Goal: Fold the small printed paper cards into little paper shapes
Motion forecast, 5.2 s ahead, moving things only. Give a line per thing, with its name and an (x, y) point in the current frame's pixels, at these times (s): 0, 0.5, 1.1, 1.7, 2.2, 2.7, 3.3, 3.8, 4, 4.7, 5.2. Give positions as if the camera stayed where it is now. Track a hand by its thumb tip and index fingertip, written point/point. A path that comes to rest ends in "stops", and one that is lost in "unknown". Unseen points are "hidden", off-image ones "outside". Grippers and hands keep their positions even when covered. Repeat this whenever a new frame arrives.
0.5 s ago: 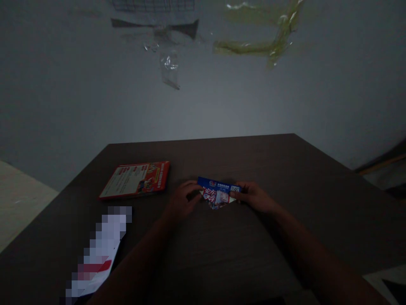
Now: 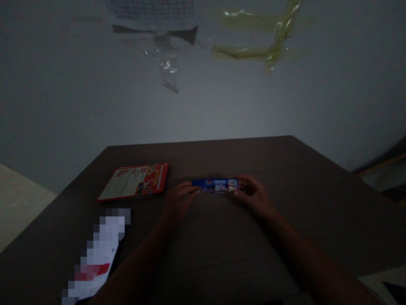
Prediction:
folded printed paper card: (216, 186) (215, 186) (215, 187) (215, 188) (215, 187) (215, 186) (214, 185) (214, 191) (214, 191) (214, 196) (212, 196)
left hand: (198, 192)/(200, 188) (199, 193)/(201, 189) (200, 195)/(201, 191) (200, 194)/(202, 193) (200, 192)/(202, 192) (200, 192)/(202, 190) (200, 190)/(195, 181) (209, 195)/(210, 194) (210, 195)/(210, 195) (203, 201)/(206, 201) (203, 200)/(206, 202)
right hand: (235, 194)/(234, 180) (231, 195)/(229, 191) (230, 195)/(228, 191) (230, 192)/(228, 191) (233, 188)/(230, 191) (231, 188)/(229, 191) (229, 189)/(233, 182) (221, 196)/(222, 183) (221, 197)/(221, 186) (227, 200)/(223, 189) (215, 211)/(203, 203)

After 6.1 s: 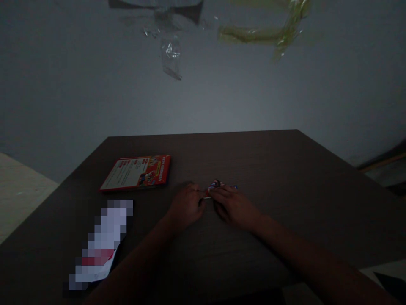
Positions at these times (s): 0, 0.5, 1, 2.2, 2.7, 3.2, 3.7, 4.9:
folded printed paper card: (214, 188) (214, 188) (214, 189) (219, 187) (219, 186) (222, 189) stops
left hand: (203, 201)/(207, 202) (200, 195)/(202, 196) (200, 196)/(199, 193) (214, 179)/(212, 178) (212, 187)/(215, 187) (216, 198)/(224, 192) (219, 199)/(227, 193) (223, 199)/(231, 193)
right hand: (217, 204)/(206, 193) (216, 207)/(207, 198) (216, 208)/(207, 200) (217, 208)/(210, 202) (218, 207)/(210, 202) (243, 185)/(238, 183) (237, 187)/(234, 185) (243, 204)/(238, 202)

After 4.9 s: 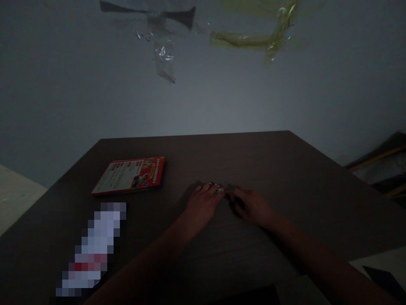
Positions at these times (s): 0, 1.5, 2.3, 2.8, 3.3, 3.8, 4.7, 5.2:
right hand: (236, 204)/(232, 203) (226, 186)/(229, 187) (232, 190)/(235, 189) (227, 187)/(230, 187) (236, 192)/(237, 192) (229, 189)/(231, 187) (212, 168)/(215, 175) (229, 200)/(225, 194)

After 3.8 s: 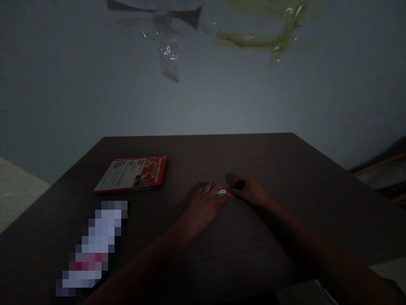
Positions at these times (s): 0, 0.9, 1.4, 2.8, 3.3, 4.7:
folded printed paper card: (221, 192) (222, 192) (220, 193) (216, 188) (217, 186) (213, 188)
left hand: (218, 203)/(230, 196) (216, 202)/(228, 196) (216, 200)/(222, 193) (212, 194)/(213, 190) (213, 192)/(213, 191) (207, 186)/(212, 179)
right hand: (231, 190)/(233, 188) (214, 169)/(217, 176) (231, 201)/(226, 195) (220, 194)/(220, 194) (220, 189)/(220, 188) (215, 195)/(210, 185)

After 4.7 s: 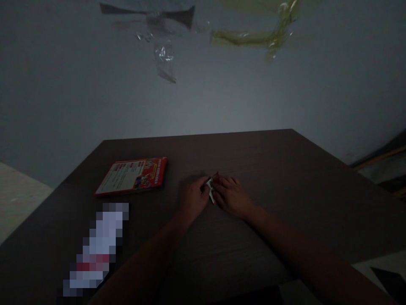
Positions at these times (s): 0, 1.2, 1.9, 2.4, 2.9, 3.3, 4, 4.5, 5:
folded printed paper card: (213, 187) (219, 179) (223, 177) (221, 176) (223, 179) (222, 181) (213, 192) stops
left hand: (206, 186)/(211, 178) (210, 187)/(212, 183) (215, 189)/(216, 191) (214, 188)/(216, 189) (214, 189)/(215, 191) (213, 189)/(213, 191) (219, 190)/(219, 187) stops
right hand: (215, 194)/(209, 184) (220, 193)/(217, 190) (222, 191)/(218, 185) (232, 186)/(230, 170) (236, 179)/(237, 166) (236, 176)/(240, 167) (230, 179)/(227, 175) (224, 186)/(221, 186) (224, 185)/(224, 191)

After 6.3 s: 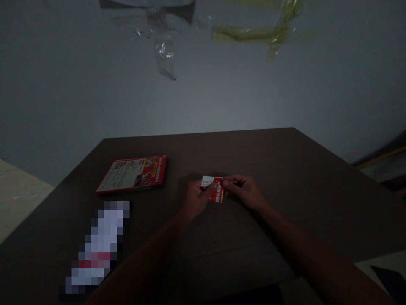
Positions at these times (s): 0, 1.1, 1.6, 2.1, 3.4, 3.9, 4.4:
left hand: (218, 185)/(219, 185) (218, 185)/(218, 185) (220, 188)/(220, 186) (218, 186)/(219, 186) (213, 180)/(215, 186) (212, 179)/(214, 183) (211, 177)/(211, 186)

